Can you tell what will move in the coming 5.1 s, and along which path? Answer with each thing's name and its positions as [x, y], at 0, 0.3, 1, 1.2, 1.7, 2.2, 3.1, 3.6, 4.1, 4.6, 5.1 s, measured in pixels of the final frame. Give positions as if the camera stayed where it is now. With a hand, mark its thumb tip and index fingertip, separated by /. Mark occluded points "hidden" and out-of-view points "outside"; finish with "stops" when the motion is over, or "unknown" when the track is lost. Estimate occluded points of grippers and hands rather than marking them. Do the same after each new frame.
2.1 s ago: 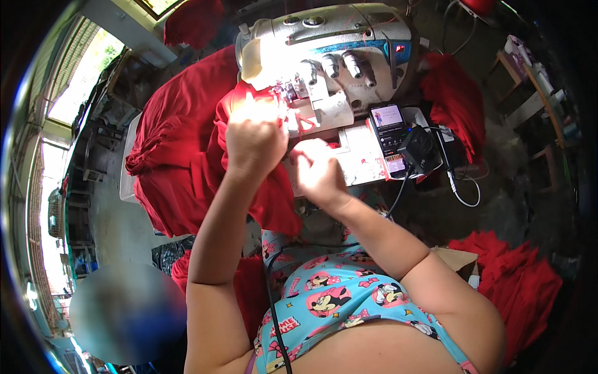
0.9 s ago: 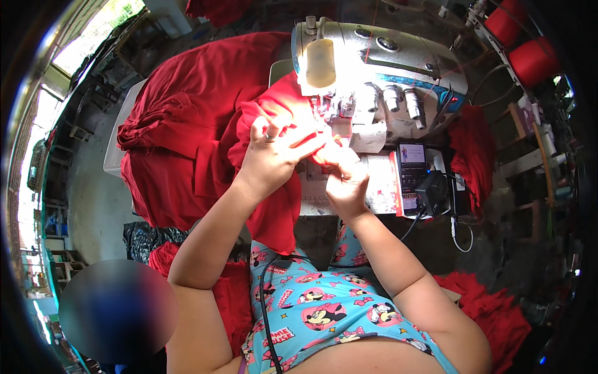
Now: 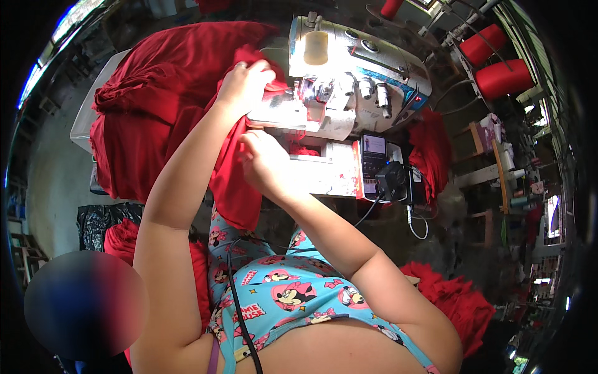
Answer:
red T-shirt: [232, 154] [208, 163] [247, 166] [246, 169] [220, 147] [177, 146] [167, 124] [120, 251] [44, 308] [151, 316] [121, 271]
left hand: [262, 85]/[266, 78] [321, 163]/[310, 155] [249, 111]/[254, 122] [248, 114]/[250, 122] [169, 136]/[177, 142] [195, 236]/[201, 240] unknown
right hand: [246, 153]/[242, 141] [229, 222]/[220, 210] [285, 138]/[280, 137] [281, 135]/[275, 134] [202, 67]/[198, 64] [107, 4]/[109, 22] [468, 41]/[443, 21] unknown

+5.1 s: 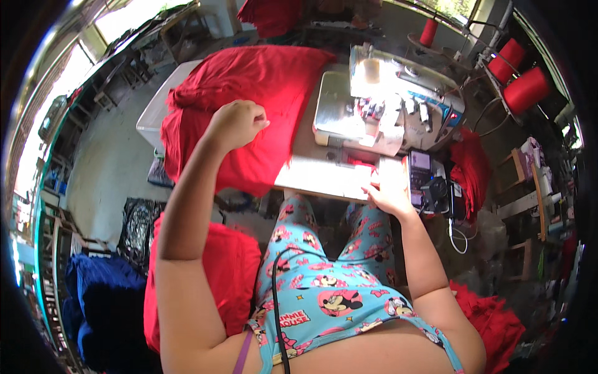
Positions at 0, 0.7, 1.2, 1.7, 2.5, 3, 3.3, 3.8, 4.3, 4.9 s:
red T-shirt: [252, 101] [252, 100] [239, 107] [245, 101] [260, 104] [264, 120] [265, 124] [275, 113] [264, 119] [264, 119]
red fabric collar band: hidden hidden hidden hidden hidden hidden hidden hidden [469, 166] [494, 146]
left hand: [265, 122]/[259, 119] [285, 101]/[280, 101] [272, 90]/[272, 92] [277, 80]/[282, 82] [288, 131]/[283, 118] [267, 126]/[277, 116] [281, 141]/[277, 136] [279, 156]/[281, 134] [289, 185]/[291, 159] [300, 215]/[306, 202]
right hand: [363, 188]/[365, 193] [359, 179]/[362, 169] [291, 89]/[288, 77] [279, 95]/[279, 99] [288, 156]/[299, 151] [318, 131]/[309, 124] [312, 148]/[314, 144] [317, 167]/[317, 154] [471, 167]/[472, 165] [506, 154]/[505, 153]

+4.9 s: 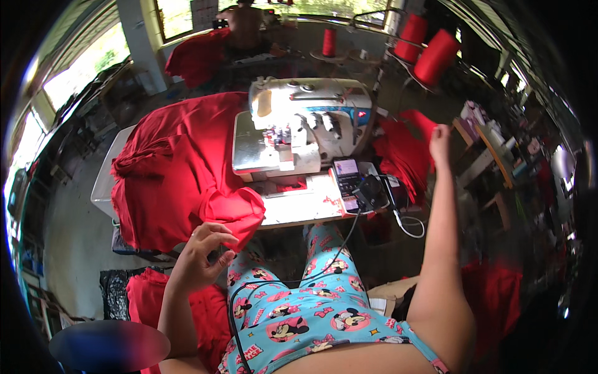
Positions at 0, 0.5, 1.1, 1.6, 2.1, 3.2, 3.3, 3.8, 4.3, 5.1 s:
red T-shirt: [192, 173] [192, 173] [192, 173] [192, 173] [192, 173] [191, 184] [190, 184] [189, 182] [186, 186] [180, 185]
red fabric collar band: [420, 124] [286, 245] [219, 259] [202, 242] [235, 262] [227, 205] [228, 204] [226, 204] [204, 201] [193, 218]
left hand: [233, 256]/[235, 243] [282, 237]/[273, 204] [236, 226]/[245, 213] [205, 224]/[215, 206] [210, 250]/[206, 248] [227, 208]/[219, 207] [227, 208]/[219, 206] [227, 208]/[218, 207] [191, 214]/[194, 209] [194, 228]/[190, 237]
right hand: [436, 127]/[435, 127] [287, 216]/[285, 208] [249, 237]/[249, 220] [236, 238]/[245, 227] [262, 263]/[265, 255] [229, 209]/[240, 198] [230, 208]/[239, 200] [233, 206]/[239, 203] [220, 204]/[216, 198] [201, 215]/[197, 209]

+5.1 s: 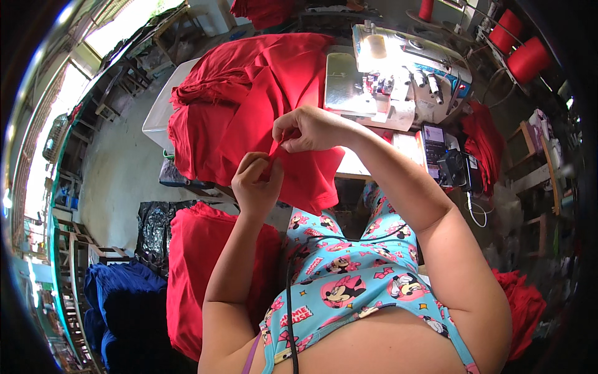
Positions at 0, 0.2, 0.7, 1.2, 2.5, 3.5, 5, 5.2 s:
red T-shirt: [266, 112] [269, 111] [271, 107] [302, 81] [294, 92] [303, 89] [281, 95] [281, 99]
red fabric collar band: [277, 150] [275, 148] [283, 73] [359, 101] [365, 110] [368, 106] [355, 110] [364, 109]
left hand: [275, 161]/[268, 170] [271, 158]/[266, 168] [276, 65]/[271, 62] [354, 98]/[348, 98] [330, 125]/[339, 116] [375, 108]/[373, 104] [324, 122]/[320, 113] [345, 113]/[343, 103]
right hand: [286, 148]/[282, 141] [288, 147]/[283, 139] [293, 85]/[297, 84] [359, 110]/[364, 116] [389, 130]/[381, 118] [363, 108]/[361, 103] [375, 124]/[369, 110] [381, 123]/[373, 110]

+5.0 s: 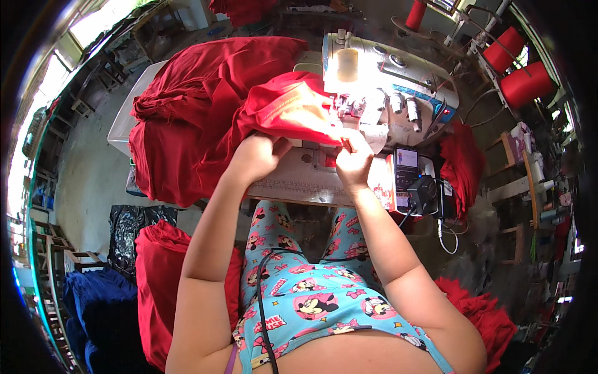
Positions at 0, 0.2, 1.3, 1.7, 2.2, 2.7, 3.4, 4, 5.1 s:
red T-shirt: [238, 117] [236, 123] [246, 124] [234, 117] [242, 125] [242, 116] [269, 162] [271, 170] [266, 149]
red fabric collar band: [322, 131] [332, 133] [324, 111] [331, 141] [338, 125] [342, 138] [348, 156] [346, 151] [335, 111]
left hand: [286, 145]/[283, 134] [307, 140]/[306, 129] [318, 133]/[309, 108] [319, 108]/[323, 93] [317, 196]/[321, 188] [343, 196]/[337, 188] [324, 176]/[327, 160] [320, 166]/[318, 147] [328, 105]/[308, 106]
right hand: [344, 146]/[338, 132] [350, 146]/[343, 131] [327, 126]/[341, 106] [340, 148]/[336, 160] [372, 83]/[355, 79] [313, 120]/[309, 117] [361, 164]/[353, 142] [354, 171]/[355, 161] [311, 206]/[313, 190]

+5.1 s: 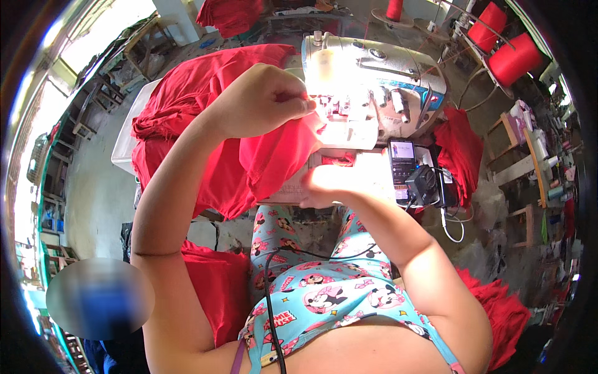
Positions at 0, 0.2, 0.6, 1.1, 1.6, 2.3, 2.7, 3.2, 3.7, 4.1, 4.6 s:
red T-shirt: [252, 159] [237, 111] [242, 137] [245, 148] [251, 141] [249, 128] [264, 152] [253, 133] [257, 146] [255, 166] [265, 166]
red fabric collar band: [314, 114] [315, 133] [315, 158] [310, 108] [313, 111] [321, 137] [320, 123] hidden hidden hidden hidden
left hand: [306, 109]/[287, 113] [306, 172]/[299, 169] [292, 208]/[284, 202] [294, 109]/[273, 104] [298, 107]/[272, 100] [314, 159]/[312, 157] [322, 122]/[316, 122] [318, 146]/[319, 130] [300, 182]/[286, 174] [236, 140]/[236, 138] [248, 154]/[247, 156]
right hand: [310, 208]/[311, 192] [282, 185]/[283, 175] [323, 161]/[322, 147] [321, 128]/[323, 112] [327, 134]/[319, 122] [323, 153]/[319, 139] [297, 158]/[296, 156] [273, 189]/[273, 165] [325, 166]/[329, 167] [334, 166]/[335, 163] [318, 184]/[326, 181]

